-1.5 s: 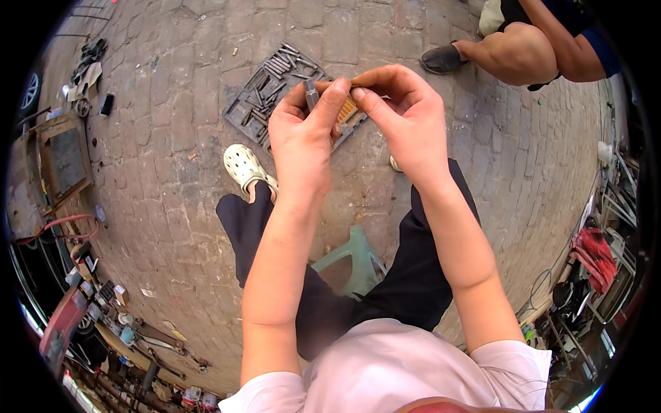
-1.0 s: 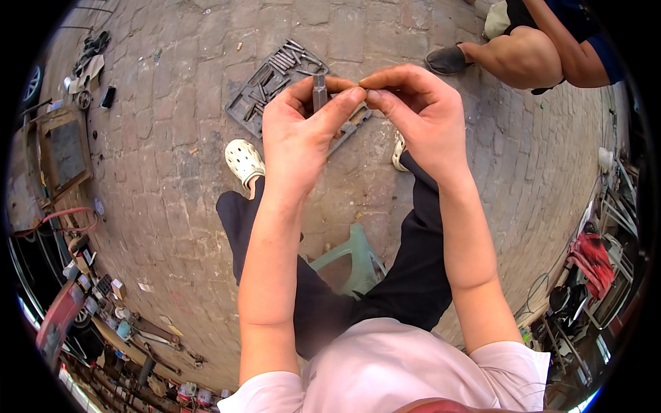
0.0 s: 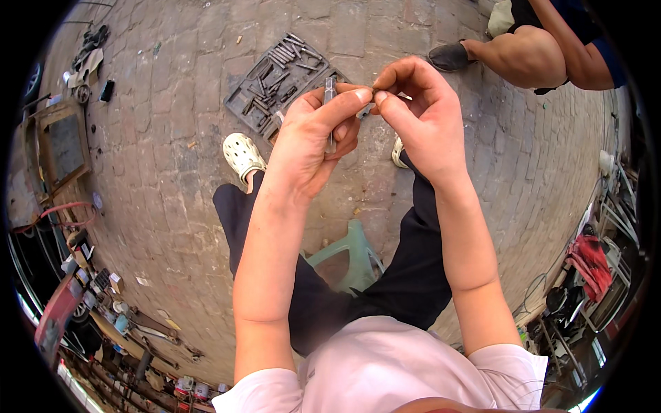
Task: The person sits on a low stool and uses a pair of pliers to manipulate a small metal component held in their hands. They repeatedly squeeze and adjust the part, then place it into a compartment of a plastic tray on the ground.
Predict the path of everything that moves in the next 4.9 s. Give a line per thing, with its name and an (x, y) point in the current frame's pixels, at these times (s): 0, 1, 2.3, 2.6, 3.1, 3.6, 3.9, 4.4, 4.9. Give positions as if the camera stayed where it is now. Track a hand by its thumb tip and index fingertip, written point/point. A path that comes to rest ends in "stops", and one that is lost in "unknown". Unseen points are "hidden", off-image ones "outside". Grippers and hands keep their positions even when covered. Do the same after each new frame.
dark steel hex-shank tool: (329, 100) (304, 101) (311, 104) (303, 105) (324, 99) (301, 96) (295, 98) (286, 98) (277, 106)
small metal component: (374, 94) (358, 86) (361, 87) (354, 93) (365, 92) (354, 108) (337, 115) (331, 114) (316, 132)
left hand: (362, 92)/(365, 101) (352, 90)/(349, 83) (359, 95)/(349, 94) (353, 98)/(346, 97) (367, 99)/(361, 101) (253, 59)/(341, 63) (241, 62)/(326, 64) (223, 67)/(307, 61) (207, 76)/(295, 74)
right hand: (381, 95)/(380, 84) (369, 82)/(364, 73) (368, 90)/(370, 81) (365, 94)/(369, 87) (371, 84)/(368, 85) (369, 97)/(353, 104) (347, 106)/(331, 110) (343, 109)/(325, 110) (325, 141)/(326, 124)

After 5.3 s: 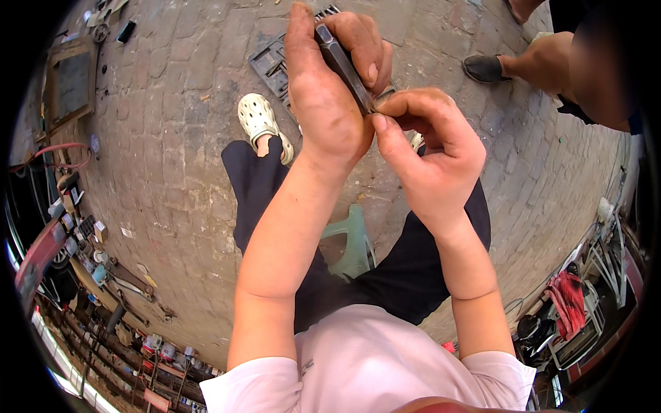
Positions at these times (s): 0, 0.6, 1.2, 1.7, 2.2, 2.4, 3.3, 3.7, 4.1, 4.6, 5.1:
small metal component: (374, 112) (360, 112) (363, 111) (360, 111) (362, 106) (369, 108) stops
left hand: (292, 7)/(357, 73) (313, 16)/(341, 81) (311, 15)/(342, 81) (312, 13)/(339, 80) (312, 14)/(339, 77) (315, 13)/(342, 79) (326, 19)/(352, 85) (321, 18)/(347, 84) (323, 20)/(346, 81) (325, 16)/(352, 81) (328, 20)/(353, 83)
right hand: (381, 120)/(389, 103) (369, 121)/(378, 104) (369, 120)/(377, 105) (369, 120)/(377, 105) (366, 119)/(376, 106) (365, 118)/(377, 107) (369, 122)/(381, 110) (365, 123)/(377, 110) (367, 122)/(378, 109) stops

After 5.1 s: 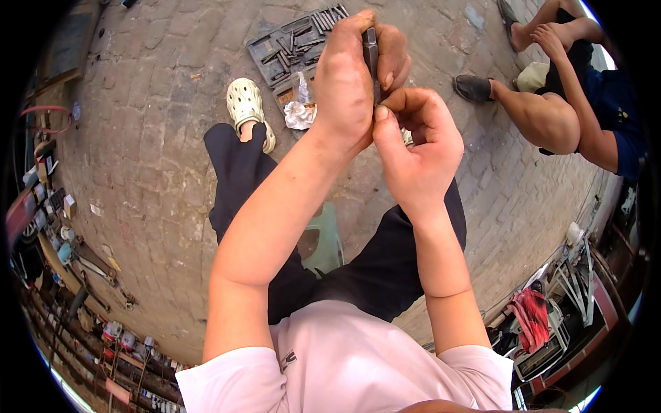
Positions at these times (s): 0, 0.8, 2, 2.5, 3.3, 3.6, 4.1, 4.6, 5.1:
dark steel hex-shank tool: (373, 64) (375, 65) (373, 60) (375, 58) (372, 54) (375, 56) (375, 58) (371, 54) (358, 53)
small metal component: (379, 104) (381, 104) (392, 95) (387, 97) (380, 97) (381, 96) (384, 96) (384, 96) (377, 92)
left hand: (362, 13)/(371, 75) (367, 14)/(373, 76) outside/(374, 55) outside/(379, 53) outside/(373, 51) outside/(378, 56) outside/(377, 59) outside/(374, 55) outside/(356, 68)
right hand: (379, 112)/(389, 103) (378, 114)/(388, 103) (405, 94)/(391, 100) (385, 105)/(393, 96) (384, 107)/(396, 94) (387, 106)/(396, 99) (390, 104)/(398, 93) (389, 98)/(386, 92) (377, 100)/(386, 99)

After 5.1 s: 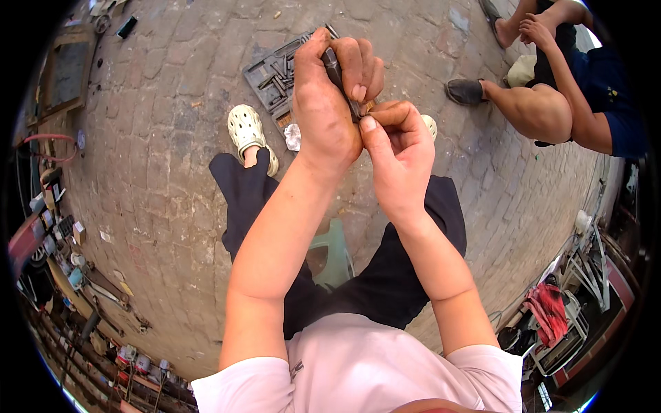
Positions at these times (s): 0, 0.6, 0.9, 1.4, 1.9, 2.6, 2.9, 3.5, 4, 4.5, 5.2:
dark steel hex-shank tool: (341, 83) (341, 85) (340, 86) (339, 88) (340, 89) (347, 88) (344, 88) (339, 88) (341, 87) (344, 90) (351, 93)
small metal component: (364, 115) (360, 119) (359, 119) (358, 119) (356, 126) (362, 123) (359, 122) (359, 124) (358, 124) (359, 126) (365, 120)
left hand: (322, 34)/(341, 95) (324, 36)/(338, 95) (323, 34)/(336, 98) (323, 35)/(336, 98) (324, 37)/(338, 98) (337, 36)/(342, 99) (334, 35)/(341, 97) (328, 36)/(338, 96) (329, 35)/(341, 96) (331, 39)/(340, 99) (342, 41)/(348, 101)

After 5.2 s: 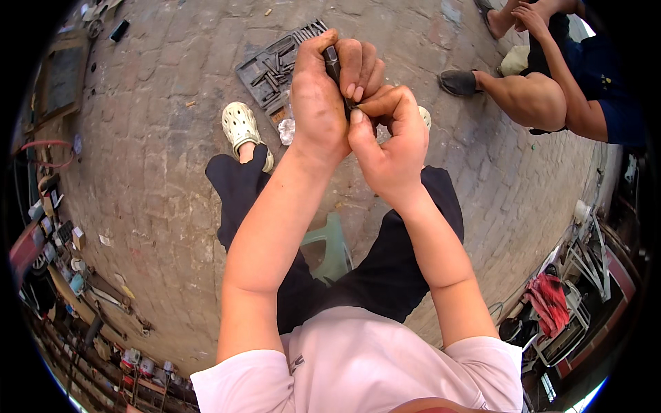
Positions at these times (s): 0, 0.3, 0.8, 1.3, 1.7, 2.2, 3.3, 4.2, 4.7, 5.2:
small metal component: (354, 107) (352, 106) (350, 113) (357, 115) (355, 120) (351, 121) (356, 122) (363, 105) (356, 106) (346, 108)
left hand: (328, 31)/(335, 89) (326, 31)/(331, 89) (318, 33)/(328, 90) (329, 33)/(338, 91) (328, 34)/(338, 93) (324, 34)/(331, 92) (333, 37)/(338, 93) (311, 18)/(351, 56) (314, 16)/(344, 68) (299, 11)/(331, 63)
right hand: (353, 116)/(367, 112) (351, 117)/(366, 112) (349, 122)/(365, 117) (355, 122)/(370, 118) (355, 125)/(369, 121) (353, 127)/(366, 124) (355, 127)/(368, 124) (366, 106)/(363, 105) (356, 113)/(362, 109) (351, 114)/(356, 109)

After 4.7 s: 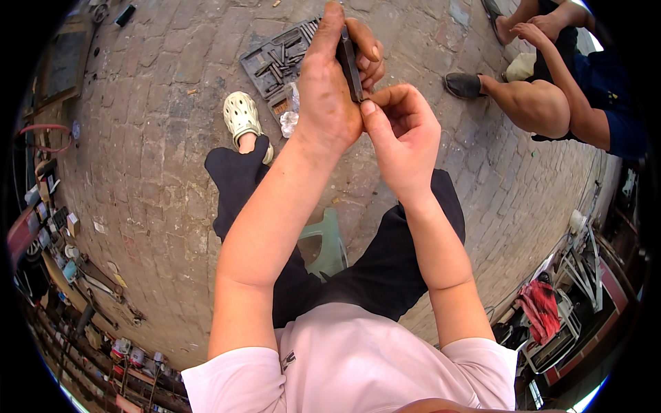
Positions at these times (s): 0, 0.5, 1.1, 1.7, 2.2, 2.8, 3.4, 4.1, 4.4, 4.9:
dark steel hex-shank tool: (350, 65) (342, 61) (368, 53) (370, 53) (363, 49) (347, 54) (386, 62) (382, 63) (380, 63) (375, 52)
small metal component: (365, 99) (355, 101) (421, 71) (418, 69) (426, 77) (385, 97) (437, 70) (427, 82) (423, 75) (425, 77)
left hand: (330, 6)/(357, 59) outside/(344, 53) (415, 57)/(415, 59) (412, 69)/(403, 61) (406, 47)/(403, 60) outside/(361, 30) (433, 79)/(421, 65) (415, 79)/(419, 67) (418, 74)/(411, 64) (409, 47)/(413, 60)
right hand: (364, 106)/(371, 103) (360, 107)/(366, 103) (435, 73)/(422, 68) (428, 70)/(423, 61) (431, 78)/(426, 74) (394, 95)/(380, 89) (446, 77)/(441, 63) (441, 80)/(428, 80) (428, 80)/(427, 75) (429, 82)/(420, 77)

